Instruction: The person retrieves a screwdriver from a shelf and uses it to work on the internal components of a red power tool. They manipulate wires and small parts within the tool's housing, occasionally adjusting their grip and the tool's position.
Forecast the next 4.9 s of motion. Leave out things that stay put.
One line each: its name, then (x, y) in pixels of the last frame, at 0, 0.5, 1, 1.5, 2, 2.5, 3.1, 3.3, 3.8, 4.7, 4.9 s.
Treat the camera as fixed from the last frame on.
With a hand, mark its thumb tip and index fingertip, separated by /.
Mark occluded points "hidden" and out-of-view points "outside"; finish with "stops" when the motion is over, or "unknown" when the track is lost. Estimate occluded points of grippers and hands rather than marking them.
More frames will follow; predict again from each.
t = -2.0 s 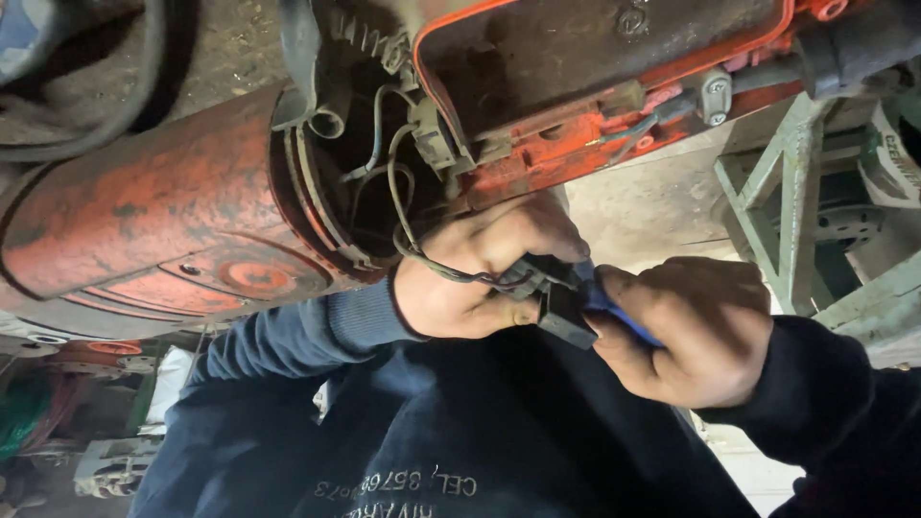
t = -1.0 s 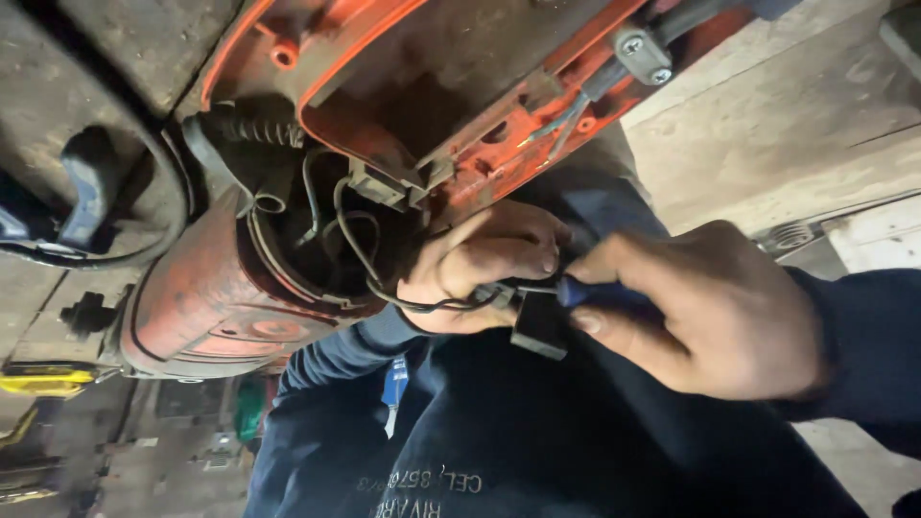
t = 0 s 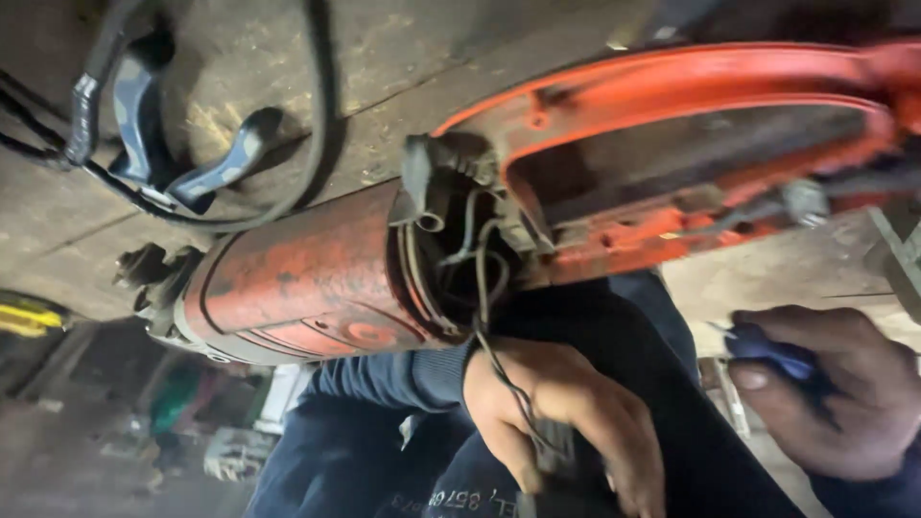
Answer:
blue-handled screwdriver: (770, 351) (802, 449) outside outside outside outside outside outside outside (447, 503) (468, 455)
black trigger switch: (564, 472) (513, 459) (472, 423) (481, 436) (575, 434) (604, 451) (613, 438) (608, 432) (624, 476) (446, 437) (448, 381)
left hand: (512, 474)/(618, 482) (429, 439)/(560, 408) (398, 363)/(520, 412) (412, 363)/(527, 417) (496, 371)/(626, 418) (521, 382)/(621, 436) (532, 375)/(638, 410) (540, 368)/(639, 397) (534, 421)/(682, 469) (494, 430)/(424, 419) (480, 396)/(427, 348)
right hand: (727, 374)/(760, 331) (738, 454)/(837, 421) outside outside outside outside outside outside outside (432, 486)/(430, 427) (442, 441)/(463, 376)

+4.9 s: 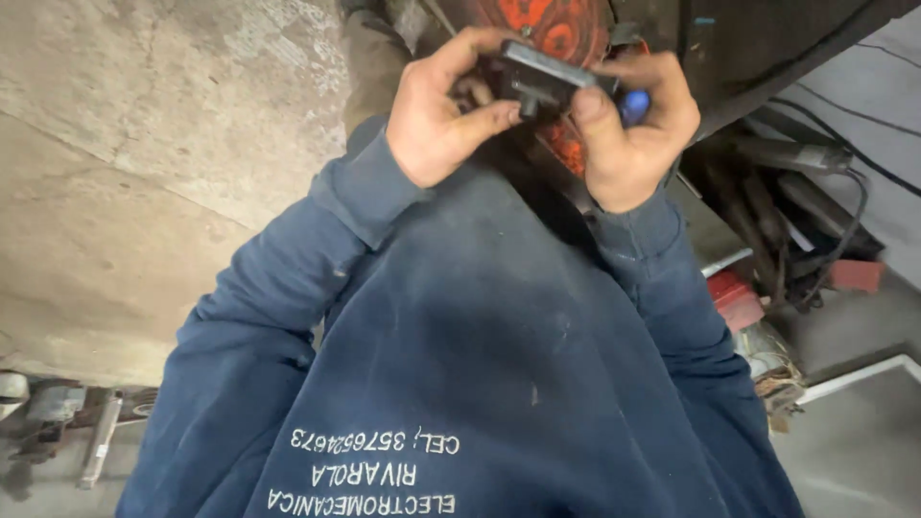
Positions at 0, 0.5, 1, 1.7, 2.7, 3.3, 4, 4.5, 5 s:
blue-handled screwdriver: (633, 107) (643, 157) (630, 132) (661, 149) (666, 143) (757, 148) (736, 102) (695, 100) (684, 100)
black trigger switch: (544, 79) (569, 130) (597, 113) (622, 119) (613, 119) (628, 102) (628, 107) (622, 111) (616, 122)
left hand: (514, 111)/(514, 48) (530, 142)/(556, 92) (575, 75)/(613, 65) (592, 162)/(624, 56) (577, 134)/(615, 63) (592, 114)/(627, 42) (580, 120)/(617, 62) (570, 128)/(621, 63) (563, 129)/(613, 77)
right hand: (586, 97)/(605, 82) (590, 186)/(614, 142) (571, 212)/(653, 54) (609, 166)/(672, 120) (605, 153)/(668, 109) (821, 153)/(846, 96) (834, 103)/(812, 80) (749, 100)/(750, 81) (756, 58)/(739, 64)

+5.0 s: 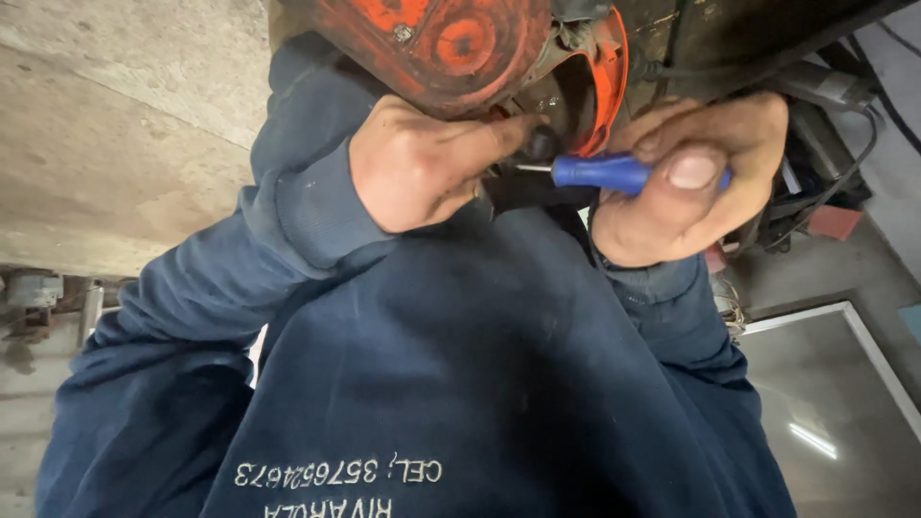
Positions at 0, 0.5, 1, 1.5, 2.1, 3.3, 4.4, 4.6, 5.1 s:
blue-handled screwdriver: (612, 173) (630, 177) (614, 214) (568, 217) (574, 230) (576, 234) (570, 220) (561, 221) (567, 214)
black trigger switch: (532, 173) (535, 191) (537, 189) (533, 179) (535, 190) (528, 207) (522, 195) (517, 195) (513, 194)
left hand: (471, 164)/(530, 118) (476, 166)/(541, 133) (494, 168)/(548, 132) (492, 163)/(536, 124) (480, 169)/(521, 132) (494, 204)/(531, 159) (478, 188)/(496, 163) (472, 187)/(496, 155) (468, 187)/(491, 152)
right hand: (701, 158)/(696, 125) (726, 149)/(689, 128) (690, 267)/(690, 198) (589, 282)/(622, 229) (564, 255)/(571, 204) (559, 248)/(567, 209) (550, 231)/(552, 193) (545, 228)/(548, 189) (544, 217)/(540, 187)

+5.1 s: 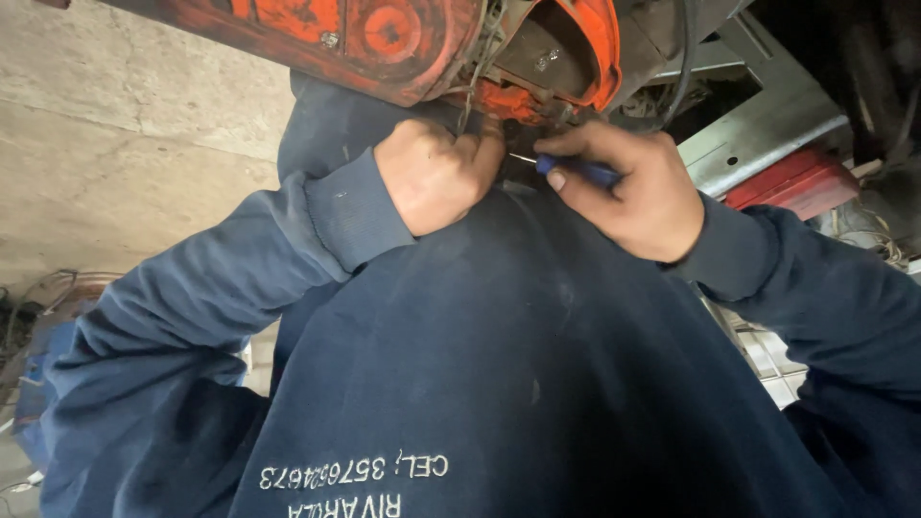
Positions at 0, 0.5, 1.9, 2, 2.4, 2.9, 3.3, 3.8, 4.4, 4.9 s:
blue-handled screwdriver: (578, 170) (566, 178) (585, 198) (597, 204) (597, 195) (595, 184) (582, 181) (568, 226) (533, 209) (533, 226)
black trigger switch: (520, 161) (512, 166) (538, 203) (545, 203) (552, 193) (543, 192) (540, 182) (530, 207) (503, 199) (502, 216)
left hand: (473, 164)/(489, 124) (467, 167)/(484, 121) (505, 199)/(541, 150) (505, 194)/(541, 144) (515, 183)/(536, 152) (508, 204)/(553, 162) (497, 190)/(515, 171) (507, 167)/(529, 150) (474, 245)/(487, 171) (514, 263)/(510, 182)
right hand: (554, 178)/(544, 147) (546, 185)/(539, 152) (538, 252)/(552, 162) (542, 247)/(565, 162) (549, 236)/(575, 158) (570, 227)/(558, 148) (557, 226)/(550, 141) (520, 236)/(568, 175) (511, 242)/(524, 148) (496, 273)/(507, 191)

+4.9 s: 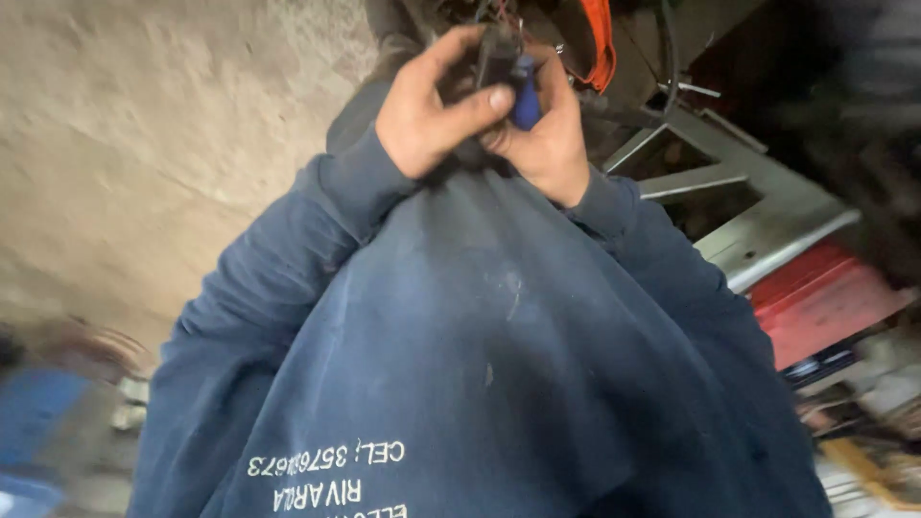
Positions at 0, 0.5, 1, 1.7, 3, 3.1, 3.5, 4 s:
blue-handled screwdriver: (525, 95) (553, 68) (591, 42) (563, 83) (562, 92) (561, 90) stops
black trigger switch: (495, 66) (492, 95) (510, 93) (510, 95) (507, 98) (508, 96) (503, 103) (504, 104)
left hand: (502, 109)/(505, 36) (508, 146)/(501, 72) (507, 138)/(512, 79) (515, 149)/(513, 65) (503, 138)/(509, 82) (504, 139)/(507, 80) (509, 147)/(504, 79) (501, 141)/(511, 80)
right hand: (483, 138)/(504, 65) (515, 93)/(521, 63) (567, 44)/(555, 60) (534, 96)/(534, 51) (532, 124)/(528, 64) (536, 125)/(530, 65) (525, 104)/(523, 67) (540, 124)/(522, 76)

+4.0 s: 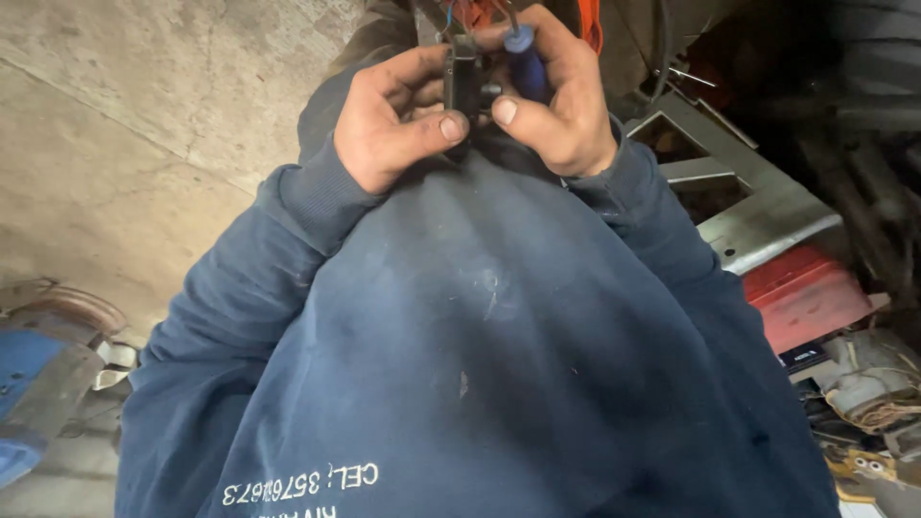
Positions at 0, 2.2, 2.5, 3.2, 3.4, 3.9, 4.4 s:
black trigger switch: (465, 81) (370, 119) (365, 111) (376, 107) (374, 114) (389, 113) (368, 131)
blue-gray wire stripper pliers: hidden hidden hidden (472, 98) (451, 97) (456, 99) outside
left hand: (458, 124)/(475, 53) (396, 156)/(397, 86) (358, 117)/(392, 89) (325, 97)/(388, 80) (325, 110)/(394, 94) (364, 115)/(400, 94) (344, 156)/(388, 90)

